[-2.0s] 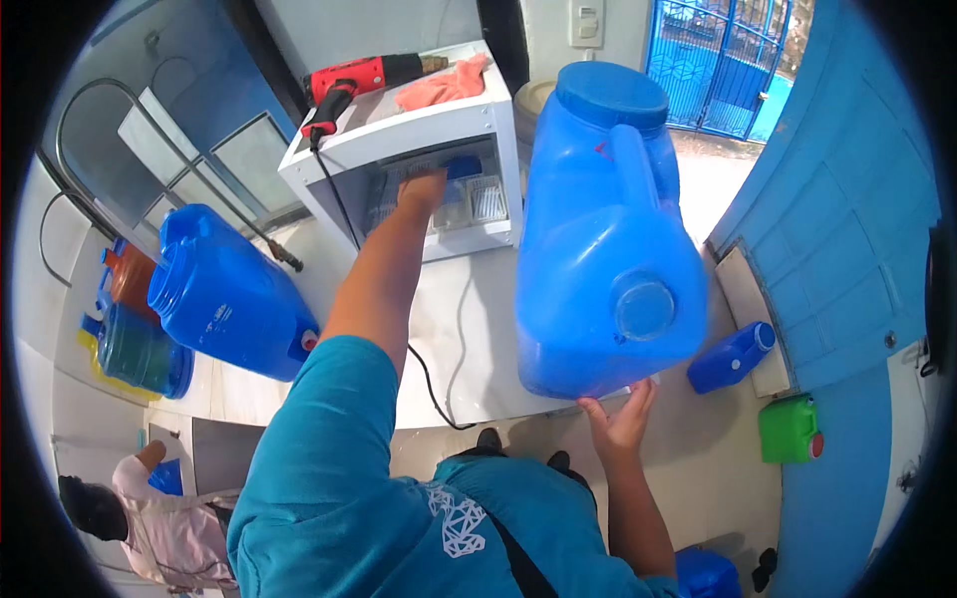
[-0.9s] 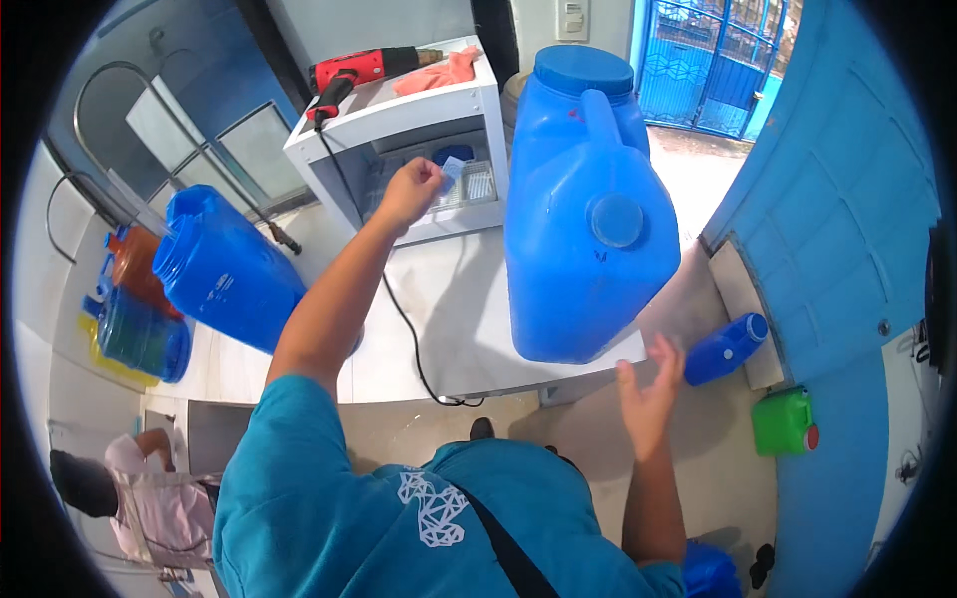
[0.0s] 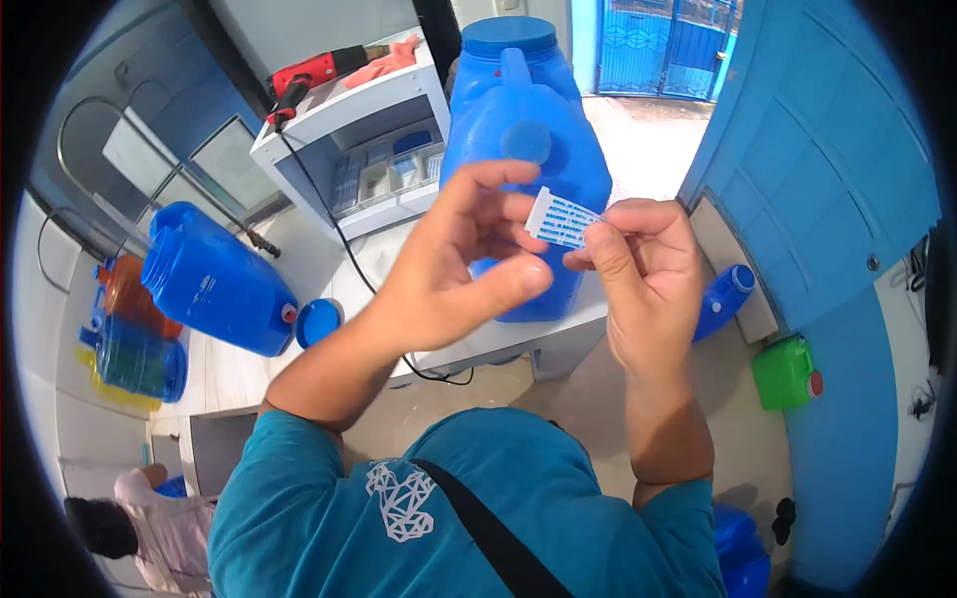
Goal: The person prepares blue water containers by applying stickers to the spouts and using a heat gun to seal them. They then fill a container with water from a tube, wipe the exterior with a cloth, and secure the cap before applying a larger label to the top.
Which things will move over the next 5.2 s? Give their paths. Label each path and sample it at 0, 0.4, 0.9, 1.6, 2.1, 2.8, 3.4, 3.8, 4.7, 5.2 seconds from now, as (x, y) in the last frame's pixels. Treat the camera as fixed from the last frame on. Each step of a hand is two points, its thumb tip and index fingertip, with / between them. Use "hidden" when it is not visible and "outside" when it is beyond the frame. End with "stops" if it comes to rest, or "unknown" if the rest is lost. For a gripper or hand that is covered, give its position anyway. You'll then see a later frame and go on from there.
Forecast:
red and black heat gun: (311, 73) (311, 73) (311, 73) (311, 73) (311, 73) (314, 72) (214, 36) (569, 96) (752, 362) (704, 351)
printed plastic seal sleeve: (562, 221) (547, 247) (569, 118) (503, 133) (539, 106) (490, 138) (495, 137) (504, 139) (523, 144) (531, 144)
left hand: (543, 250)/(542, 200) (530, 266)/(525, 221) (555, 202)/(532, 87) (527, 163)/(526, 94) (376, 69)/(357, 35) (308, 93)/(299, 109) (261, 87)/(260, 70) (563, 301)/(487, 200) (536, 169)/(504, 43) (510, 176)/(566, 60)
right hand: (593, 236)/(600, 212) (568, 264)/(579, 256) (612, 152)/(630, 149) (560, 151)/(574, 158) (595, 116)/(616, 116) (516, 169)/(536, 115) (568, 206)/(630, 92) (483, 279)/(525, 177) (712, 417)/(732, 398) (693, 394)/(684, 391)

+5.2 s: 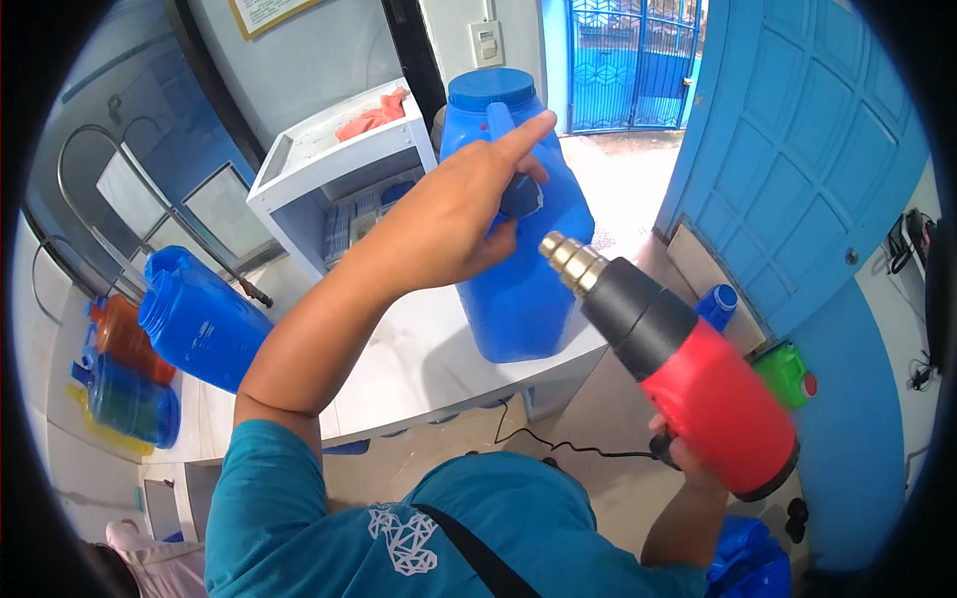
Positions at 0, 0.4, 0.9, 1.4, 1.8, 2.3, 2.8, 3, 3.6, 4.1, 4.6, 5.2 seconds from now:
blue water container with small capped spout: (523, 247) (523, 247) (523, 247) (523, 247) (523, 247) (523, 247) (523, 247) (523, 247) (508, 218) (471, 268) (618, 245) (671, 306)
large blue screw cap: (490, 87) (490, 87) (490, 87) (490, 87) (490, 87) (490, 87) (490, 87) (490, 87) (490, 87) (405, 204) (712, 354) (759, 374)
red and black heat gun: (691, 366) (678, 353) (707, 349) (697, 349) (696, 342) (551, 372) (286, 168) (225, 145) (283, 133) stops
printed plastic seal sleeve: (522, 196) (507, 194) (507, 194) (507, 194) (507, 194) (507, 194) (507, 194) (507, 194) (507, 194) (512, 121) (517, 45) (674, 404)
left hand: (500, 224)/(548, 117) (463, 218)/(516, 104) (517, 214)/(515, 116) (508, 220)/(519, 123) (519, 245)/(533, 143) (238, 316)/(172, 257) (363, 306)/(294, 252) (264, 223)/(234, 197) (283, 157)/(268, 157) (390, 70)/(446, 106) (647, 169)/(652, 133) (741, 415)/(758, 405)
right hand: (685, 406)/(676, 405) (659, 413)/(652, 402) (696, 416)/(686, 371) (691, 429)/(677, 379) (691, 412)/(670, 367) (576, 427)/(564, 388) (260, 243)/(271, 203) (253, 225)/(269, 151) (564, 147)/(564, 103) (525, 135)/(484, 114) (805, 283)/(803, 270) (742, 383)/(759, 363)

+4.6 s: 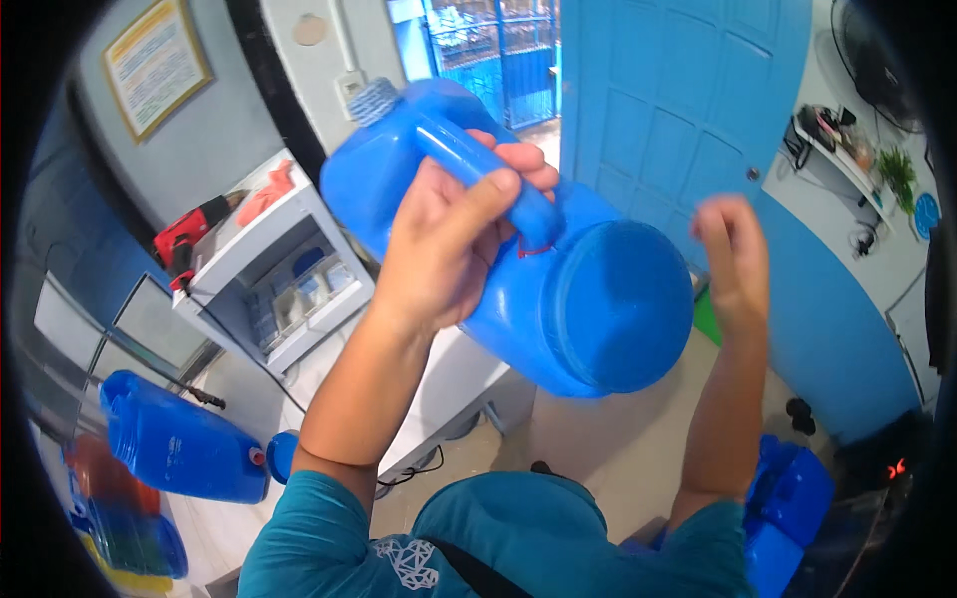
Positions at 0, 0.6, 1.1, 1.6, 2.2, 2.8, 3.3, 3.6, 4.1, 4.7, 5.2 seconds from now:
blue water container with small capped spout: (501, 247) (583, 282) (560, 172) (601, 161) (620, 252) (507, 293) (443, 287) (440, 255) (410, 250) stops
large blue screw cap: (621, 306) (683, 311) (704, 403) (678, 520) (727, 279) (481, 226) (407, 213) (412, 182) (391, 216) stops
printed plastic seal sleeve: (372, 102) (623, 366) (638, 258) (664, 212) (572, 139) hidden hidden hidden hidden hidden hidden
left hand: (507, 174)/(507, 140) (689, 351)/(701, 335) (634, 267)/(642, 257) (673, 257)/(681, 248) (682, 204)/(662, 182) (452, 140)/(476, 149) (349, 131)/(354, 153) (331, 403)/(324, 384) (335, 487)/(309, 468) (342, 484)/(316, 458) (260, 395)/(269, 382)
right hand: (698, 214)/(694, 204) (681, 323)/(693, 301) (676, 411)/(715, 398) (650, 526)/(689, 520) (701, 330)/(729, 234) (652, 261)/(627, 180) (488, 385)/(523, 313) (478, 366)/(499, 307) (322, 346)/(320, 340) (343, 259)/(352, 257) (273, 395)/(277, 391)

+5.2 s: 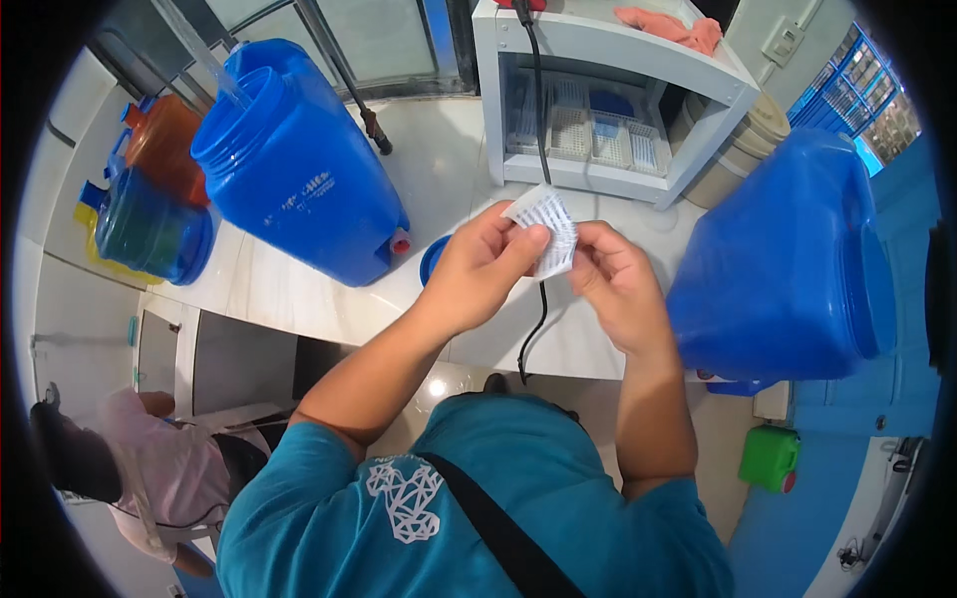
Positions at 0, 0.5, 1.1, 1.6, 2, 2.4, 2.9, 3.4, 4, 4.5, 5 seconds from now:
red and black heat gun: (520, 4) (520, 4) outside outside (677, 388) (739, 506) (739, 503) (731, 452) (748, 441) (750, 429) (755, 464)
printed plastic seal sleeve: (543, 230) (556, 241) (361, 339) (379, 304) (513, 281) (671, 369) (700, 367) (694, 357) stops
left hand: (541, 233)/(552, 220) (526, 239)/(521, 223) (362, 346)/(361, 330) (373, 309)/(374, 297) (488, 280)/(494, 271) (652, 360)/(648, 355) (690, 363)/(678, 356) (670, 371)/(670, 339) (669, 369)/(672, 345) (678, 373)/(658, 348) (808, 342)/(880, 309)
right hand: (565, 252)/(557, 241) (584, 245)/(578, 250) outside outside (649, 449)/(690, 378) (713, 534)/(735, 506) (722, 537)/(724, 523) (711, 487)/(720, 469) (734, 474)/(734, 454) (733, 464)/(731, 440) (739, 501)/(738, 475)

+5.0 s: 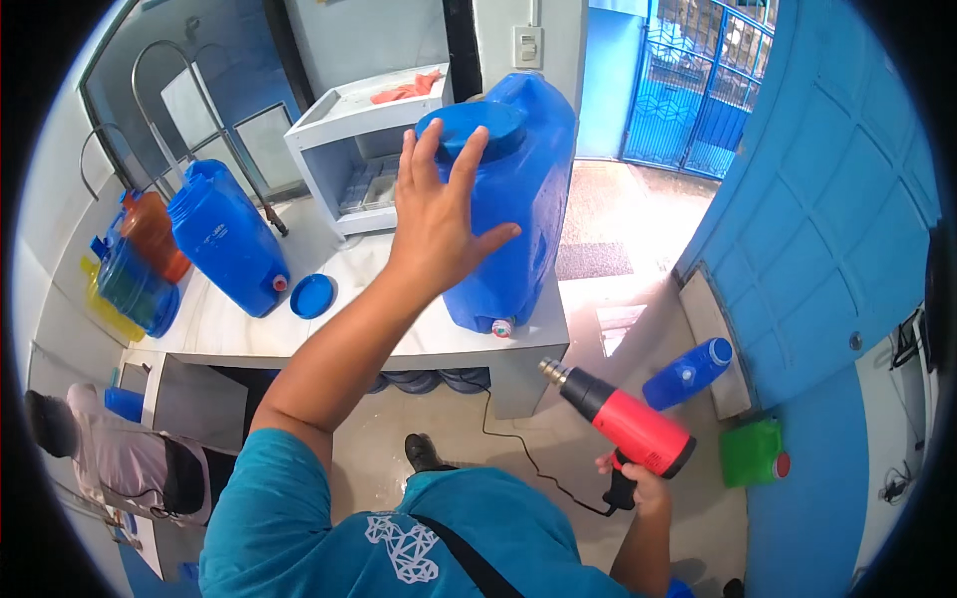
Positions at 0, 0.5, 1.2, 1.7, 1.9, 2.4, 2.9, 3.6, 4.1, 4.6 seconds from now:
red and black heat gun: (628, 423) (530, 430) (288, 111) (336, 90) (348, 91) stops
pink cloth: (407, 88) (407, 88) (407, 88) (407, 88) (407, 88) (307, 49) (270, 215) (203, 177) (183, 200) (210, 279)
left hand: (499, 227)/(481, 136) (362, 230)/(349, 170) (173, 197)/(176, 184) (204, 183)/(197, 176) (203, 169)/(206, 174) (198, 182)/(201, 180) stops
right hand: (624, 470)/(615, 443) (545, 477)/(532, 446) (300, 143)/(315, 139) (348, 97)/(366, 89) (378, 79)/(387, 79) (337, 40)/(337, 45) (275, 218)/(268, 223) (209, 172)/(206, 174) (201, 217)/(189, 202) (229, 296)/(213, 294)

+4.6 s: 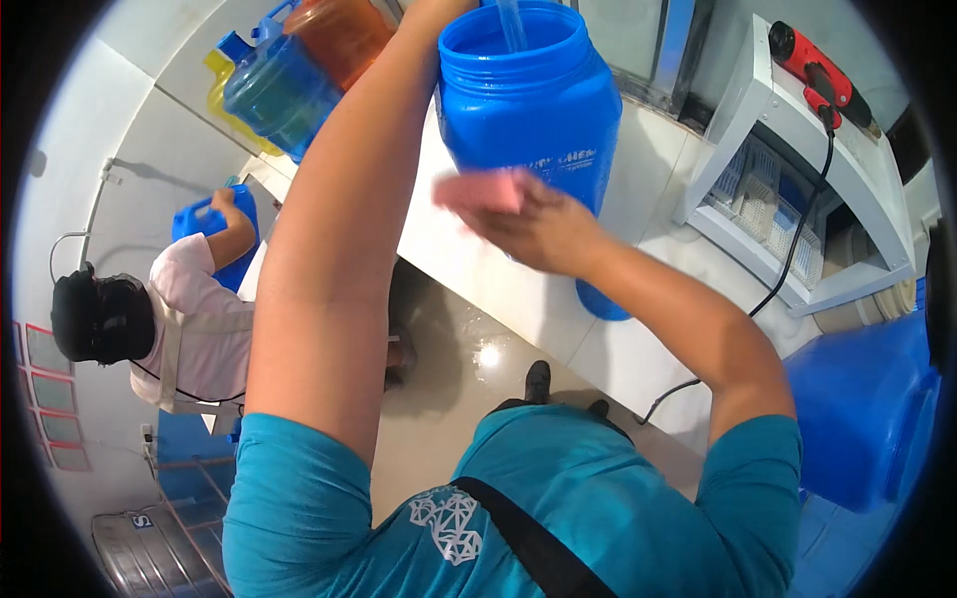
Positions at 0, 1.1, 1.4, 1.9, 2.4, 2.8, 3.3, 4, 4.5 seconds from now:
pink cloth: (481, 191) (615, 87) (603, 131) (605, 150) outside (559, 6) (543, 118) (517, 248) (437, 118)
left hand: (502, 0)/outside (491, 9)/outside (483, 9)/outside outside (494, 4)/outside (491, 1)/outside outside (378, 258)/(384, 229) (453, 226)/(395, 127)
right hand: (504, 231)/(471, 211) (630, 109)/(615, 87) (604, 162)/(585, 125) (606, 117)/(572, 150) outside (565, 23)/(540, 17) (526, 186)/(504, 133) (535, 279)/(516, 263) (459, 207)/(426, 177)

